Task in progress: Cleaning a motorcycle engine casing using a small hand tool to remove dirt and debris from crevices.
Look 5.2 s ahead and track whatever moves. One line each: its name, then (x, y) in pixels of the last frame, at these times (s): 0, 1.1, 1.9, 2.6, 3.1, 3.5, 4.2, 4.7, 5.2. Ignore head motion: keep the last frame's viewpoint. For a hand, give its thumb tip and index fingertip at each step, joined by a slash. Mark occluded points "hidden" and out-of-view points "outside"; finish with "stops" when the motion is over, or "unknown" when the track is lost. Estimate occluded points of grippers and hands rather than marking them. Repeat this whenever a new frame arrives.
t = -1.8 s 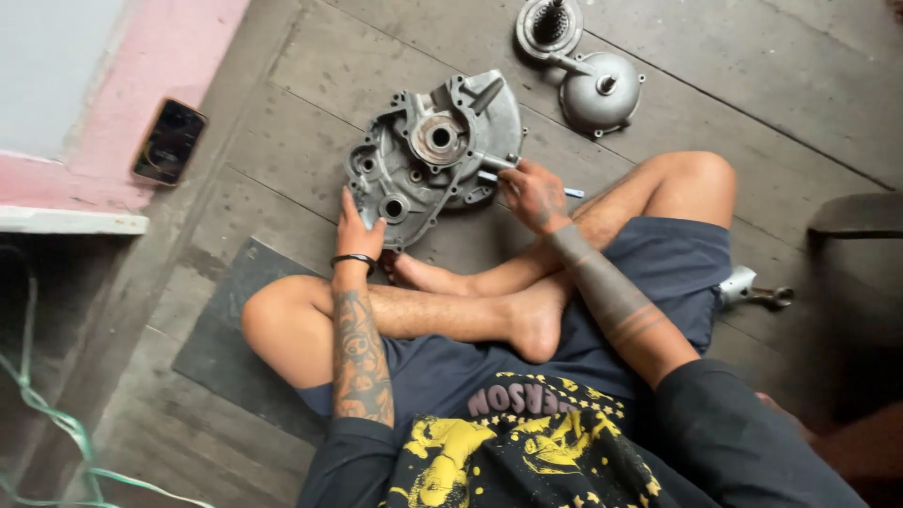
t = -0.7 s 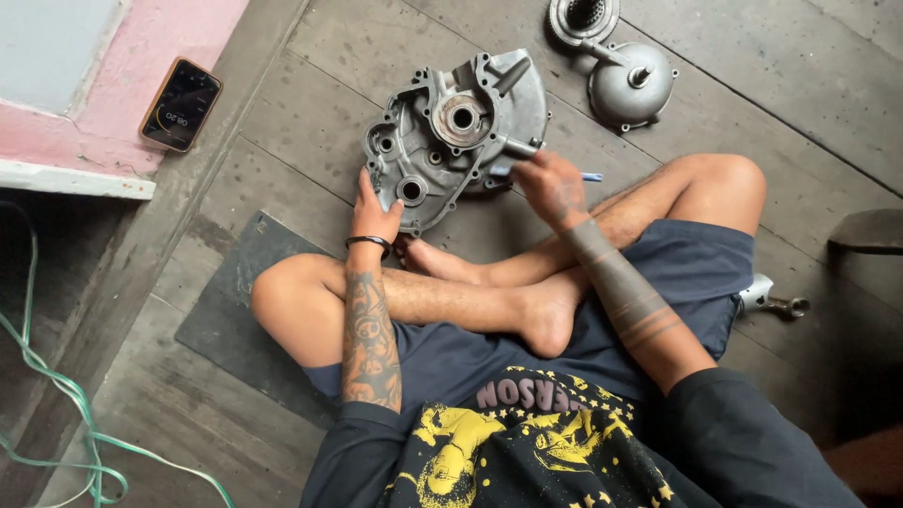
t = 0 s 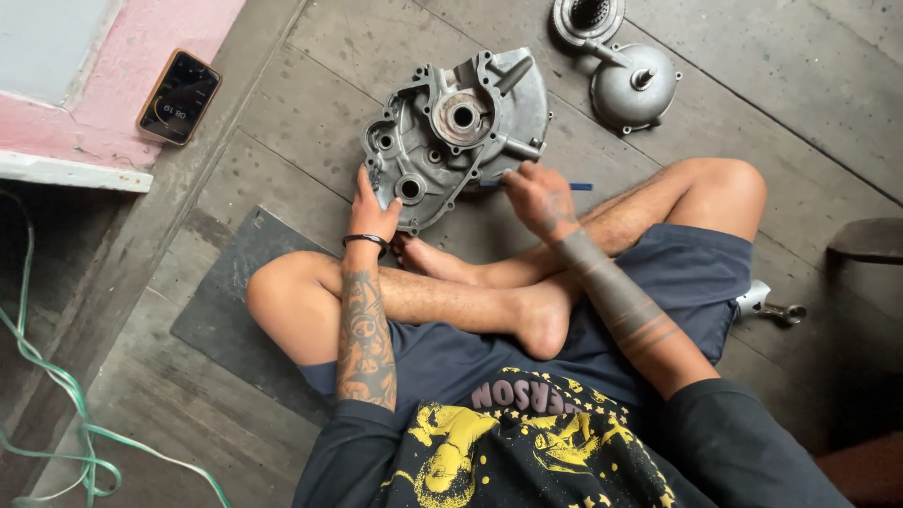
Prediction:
small blue hand tool: (536, 183) (540, 159) (522, 167) (522, 177) (520, 167) (551, 132) (473, 199) (478, 195) (494, 191)
right hand: (506, 186)/(507, 185) (506, 155)/(510, 151) (491, 164)/(492, 168) (482, 173)/(485, 178) (482, 168)/(485, 174) (510, 135)/(514, 134) (435, 210)/(440, 214) (440, 209)/(447, 211) (463, 194)/(464, 196)

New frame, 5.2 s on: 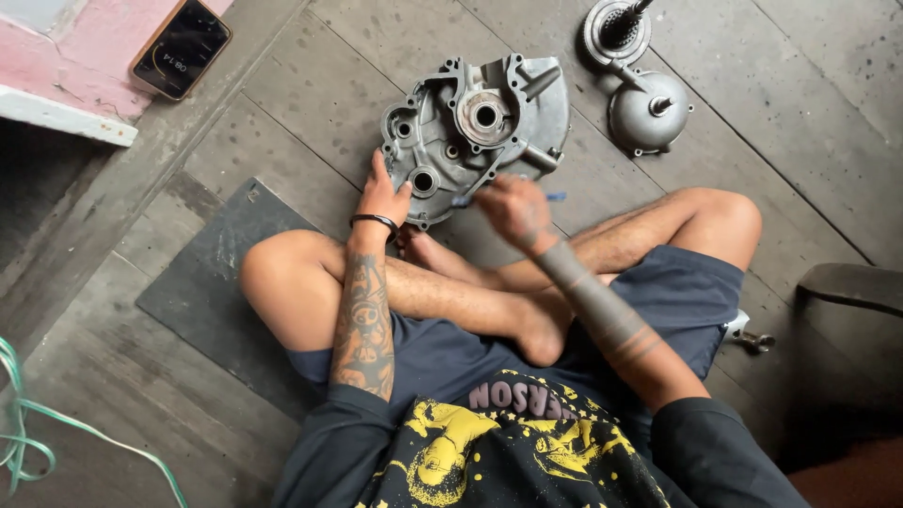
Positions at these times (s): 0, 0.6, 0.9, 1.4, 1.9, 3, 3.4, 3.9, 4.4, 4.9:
small blue hand tool: (509, 199) (495, 209) (545, 165) (544, 168) (541, 174) (508, 193) (507, 193) (555, 159) (611, 124) (579, 119)
right hand: (478, 198)/(478, 200) (460, 219)/(459, 216) (508, 173)/(510, 164) (509, 172)/(510, 170) (504, 178)/(508, 180) (473, 203)/(474, 202) (467, 204)/(473, 204) (517, 166)/(518, 166) (575, 119)/(579, 114) (543, 113)/(546, 118)

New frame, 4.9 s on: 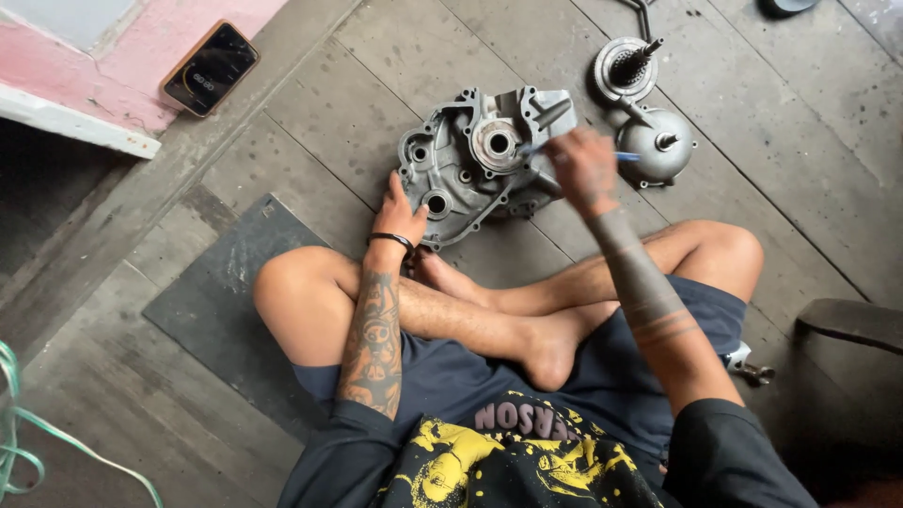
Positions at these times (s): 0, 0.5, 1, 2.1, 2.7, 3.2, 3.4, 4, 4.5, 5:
small blue hand tool: (581, 152) (579, 155) (518, 193) (436, 158) (460, 232) (464, 227) (494, 238) (569, 196) (575, 161) (574, 109)
left hand: (424, 209)/(393, 176) (426, 211)/(393, 177) (426, 210)/(392, 176) (428, 210)/(396, 177) (380, 220)/(382, 199) (376, 220)/(381, 198) (384, 223)/(387, 203) (389, 227)/(389, 208) (400, 229)/(389, 205) (396, 226)/(393, 204)
right hand: (547, 147)/(550, 151) (542, 145)/(549, 147) (490, 182)/(494, 176) (408, 156)/(409, 151) (433, 233)/(435, 231) (430, 239)/(433, 234) (460, 244)/(461, 243) (536, 191)/(536, 187) (547, 146)/(547, 143) (549, 93)/(548, 93)

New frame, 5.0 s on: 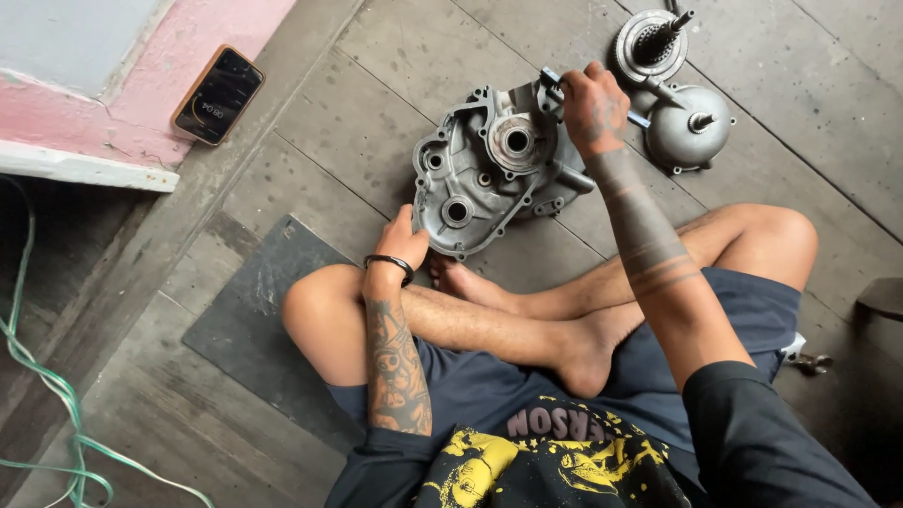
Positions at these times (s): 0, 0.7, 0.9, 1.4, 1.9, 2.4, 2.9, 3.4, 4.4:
small blue hand tool: (595, 99) (569, 213) (547, 242) (601, 156) (546, 178) (531, 113) (528, 110) (493, 146) (467, 231)
left hand: (418, 234)/(413, 210) (418, 240)/(407, 215) (417, 239)/(406, 214) (420, 239)/(409, 214) (419, 240)/(408, 217) (416, 238)/(417, 222) (415, 240)/(415, 228) (417, 243)/(412, 219) (378, 232)/(368, 202)
right hand: (568, 83)/(567, 83) (540, 203)/(539, 197) (517, 233)/(515, 226) (563, 170)/(562, 163) (512, 177)/(509, 173) (494, 112)/(496, 109) (496, 96)/(498, 96) (463, 134)/(467, 133) (435, 237)/(437, 234)

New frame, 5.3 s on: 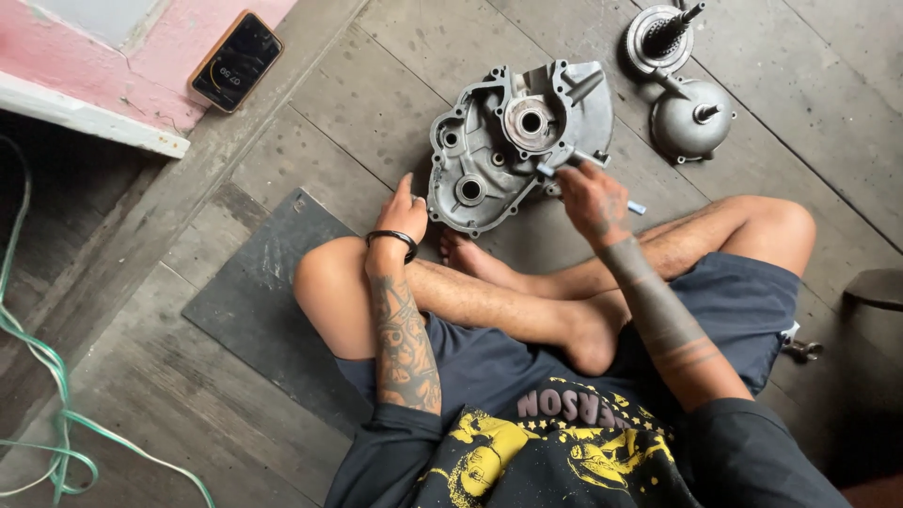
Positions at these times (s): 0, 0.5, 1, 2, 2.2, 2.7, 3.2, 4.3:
small blue hand tool: (591, 189) (634, 192) (598, 208) (603, 203) (610, 202) (605, 204) (602, 210) (604, 220)
left hand: (416, 200)/(409, 177) (430, 191)/(415, 176) (434, 202)/(414, 175) (444, 204)/(414, 177) stops
right hand: (561, 181)/(559, 177) (603, 187)/(601, 183) (567, 200)/(573, 198) (571, 196)/(573, 192) (579, 193)/(582, 188) (572, 198)/(573, 196) (568, 204)/(570, 199) (572, 206)/(576, 204)

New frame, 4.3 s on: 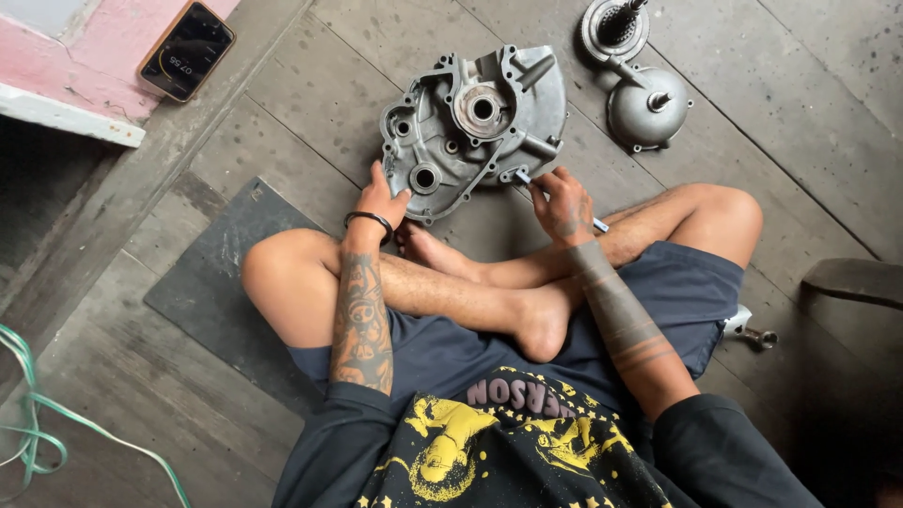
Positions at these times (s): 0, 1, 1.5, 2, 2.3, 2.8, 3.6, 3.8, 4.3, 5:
small blue hand tool: (562, 202) (558, 203) (564, 200) (562, 205) (544, 207) (538, 208) (540, 211) (540, 213) (548, 212) (556, 212)

